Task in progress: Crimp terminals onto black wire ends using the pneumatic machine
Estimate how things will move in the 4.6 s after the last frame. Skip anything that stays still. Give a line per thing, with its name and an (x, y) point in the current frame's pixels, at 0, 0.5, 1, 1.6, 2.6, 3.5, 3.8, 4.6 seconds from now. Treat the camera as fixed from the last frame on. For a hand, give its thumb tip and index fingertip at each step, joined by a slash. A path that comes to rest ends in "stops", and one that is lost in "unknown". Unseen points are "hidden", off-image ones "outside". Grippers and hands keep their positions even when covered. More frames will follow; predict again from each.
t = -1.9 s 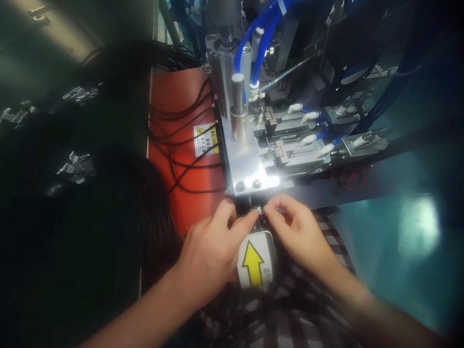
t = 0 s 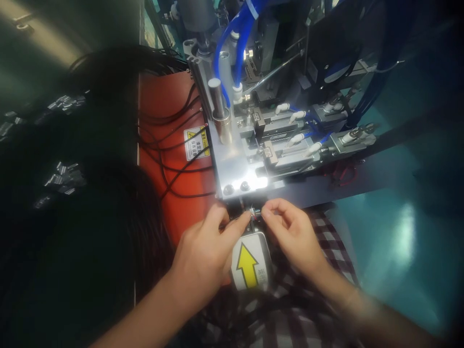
left hand: (231, 237)/(247, 213) (233, 237)/(247, 213) (233, 237)/(247, 213) (233, 236)/(248, 212) (231, 235)/(246, 214) (227, 238)/(248, 212) (226, 239)/(247, 213) (224, 224)/(242, 219)
right hand: (262, 211)/(264, 218) (260, 213)/(262, 220) (260, 212)/(262, 219) (263, 218)/(263, 226) (265, 209)/(261, 212) (255, 203)/(261, 217) (262, 201)/(262, 219) (261, 206)/(263, 219)

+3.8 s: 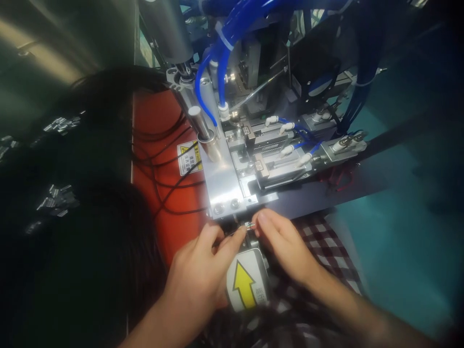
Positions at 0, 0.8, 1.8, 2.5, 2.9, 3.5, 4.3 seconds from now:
black cable with metal connector: (226, 233) (226, 230) (222, 229) (219, 238) (216, 243) (218, 238) (219, 239)
left hand: (221, 258)/(242, 228) (217, 243)/(236, 235) (214, 242)/(233, 233) (210, 249)/(218, 241) (192, 261)/(206, 250) (186, 263)/(206, 245) (189, 258)/(204, 245)
right hand: (257, 215)/(258, 234) (255, 221)/(258, 235) (256, 216)/(263, 234) (251, 221)/(258, 234) (253, 221)/(259, 234) (262, 215)/(262, 233) (262, 217)/(268, 236)

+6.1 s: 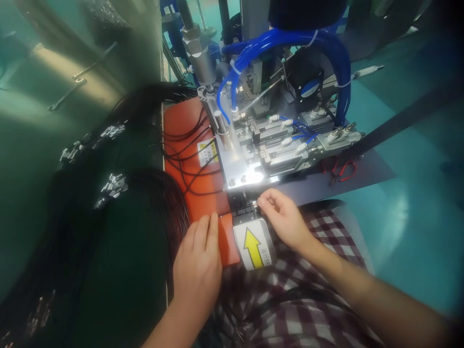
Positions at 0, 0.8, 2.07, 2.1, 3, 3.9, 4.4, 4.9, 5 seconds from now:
black cable with metal connector: (226, 213) (224, 210) (214, 188) (214, 188) (211, 193) (210, 197) stops
black cable with stripped end: hidden hidden (226, 300) (226, 300) (227, 294) (260, 251) (249, 262) (252, 262) (253, 262)
left hand: (206, 240)/(215, 217) (207, 240)/(215, 217) (198, 209)/(212, 194) (198, 209)/(213, 194) (196, 211)/(211, 201) (254, 255)/(258, 263) (159, 209)/(157, 201) (92, 223)/(83, 216) (94, 220)/(88, 213)
right hand: (260, 200)/(265, 209) (297, 216)/(302, 228) (246, 321)/(248, 318) (241, 324)/(242, 317) (236, 308)/(239, 337) (273, 251)/(280, 269) (264, 259)/(274, 272) (269, 263)/(276, 272) (269, 265)/(276, 273)

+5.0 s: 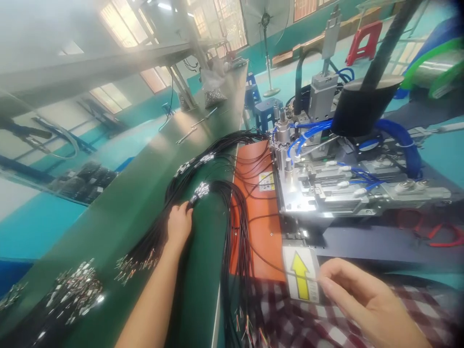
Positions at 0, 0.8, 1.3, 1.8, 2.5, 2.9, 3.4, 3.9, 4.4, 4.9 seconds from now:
black cable with stripped end: (303, 277) (309, 265) (309, 265) (295, 259) (292, 248) (294, 246) (293, 246) (297, 250) (311, 280) (311, 285)
left hand: (191, 208)/(188, 204) (307, 268)/(312, 279) (306, 267)/(313, 275) (292, 266)/(294, 274) (295, 248)/(294, 255) (297, 249)/(293, 257) (296, 248)/(290, 257) (299, 252)/(295, 258) (313, 280)/(315, 287) (318, 289)/(310, 292)
right hand: (319, 281)/(326, 296) (319, 268)/(319, 276) (320, 266)/(320, 275) (308, 260)/(305, 257) (305, 241)/(301, 243) (300, 246)/(303, 255) (304, 245)/(305, 252) (307, 247)/(308, 255) (312, 267)/(315, 277) (305, 275)/(305, 283)

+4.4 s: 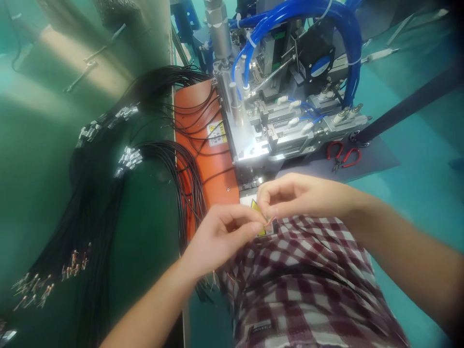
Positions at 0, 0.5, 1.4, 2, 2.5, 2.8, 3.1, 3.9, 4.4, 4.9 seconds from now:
black cable with stripped end: (264, 225) (264, 230) (257, 206) (258, 205) (259, 215) (258, 215) (254, 207) (256, 207) stops
left hand: (266, 226)/(268, 231) (270, 231)/(263, 236) (256, 205)/(254, 209) (259, 206)/(256, 209) (262, 218)/(256, 223) (262, 220)/(258, 223) (257, 208)/(252, 214) (258, 209)/(254, 213) (256, 210)/(253, 212) (260, 212)/(256, 220)
right hand: (264, 214)/(268, 222) (258, 223)/(258, 231) (265, 207)/(270, 218) (264, 204)/(268, 214) (260, 206)/(260, 214) (263, 205)/(261, 212) (269, 206)/(256, 199) (270, 208)/(260, 209) (256, 209)/(264, 220) (262, 205)/(265, 211)

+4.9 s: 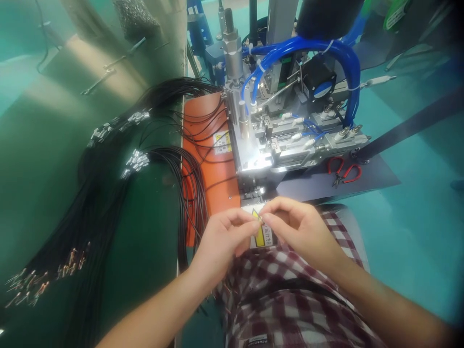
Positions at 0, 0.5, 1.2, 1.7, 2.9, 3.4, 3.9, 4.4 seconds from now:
black cable with stripped end: (259, 219) (260, 222) (263, 223) (260, 219) (264, 209) (263, 213) (266, 213) (267, 216)
left hand: (261, 222)/(257, 231) (262, 224)/(257, 232) (264, 226)/(260, 229) (260, 221)/(258, 226) (266, 211)/(262, 216) (265, 213)/(261, 217) (266, 215)/(263, 217) (270, 218)/(263, 226)
right hand: (263, 216)/(266, 222) (269, 218)/(264, 219) (268, 219)/(270, 225) (264, 219)/(267, 227) (274, 209)/(273, 214) (280, 217)/(267, 218) (273, 213)/(272, 221) (269, 214)/(266, 215)

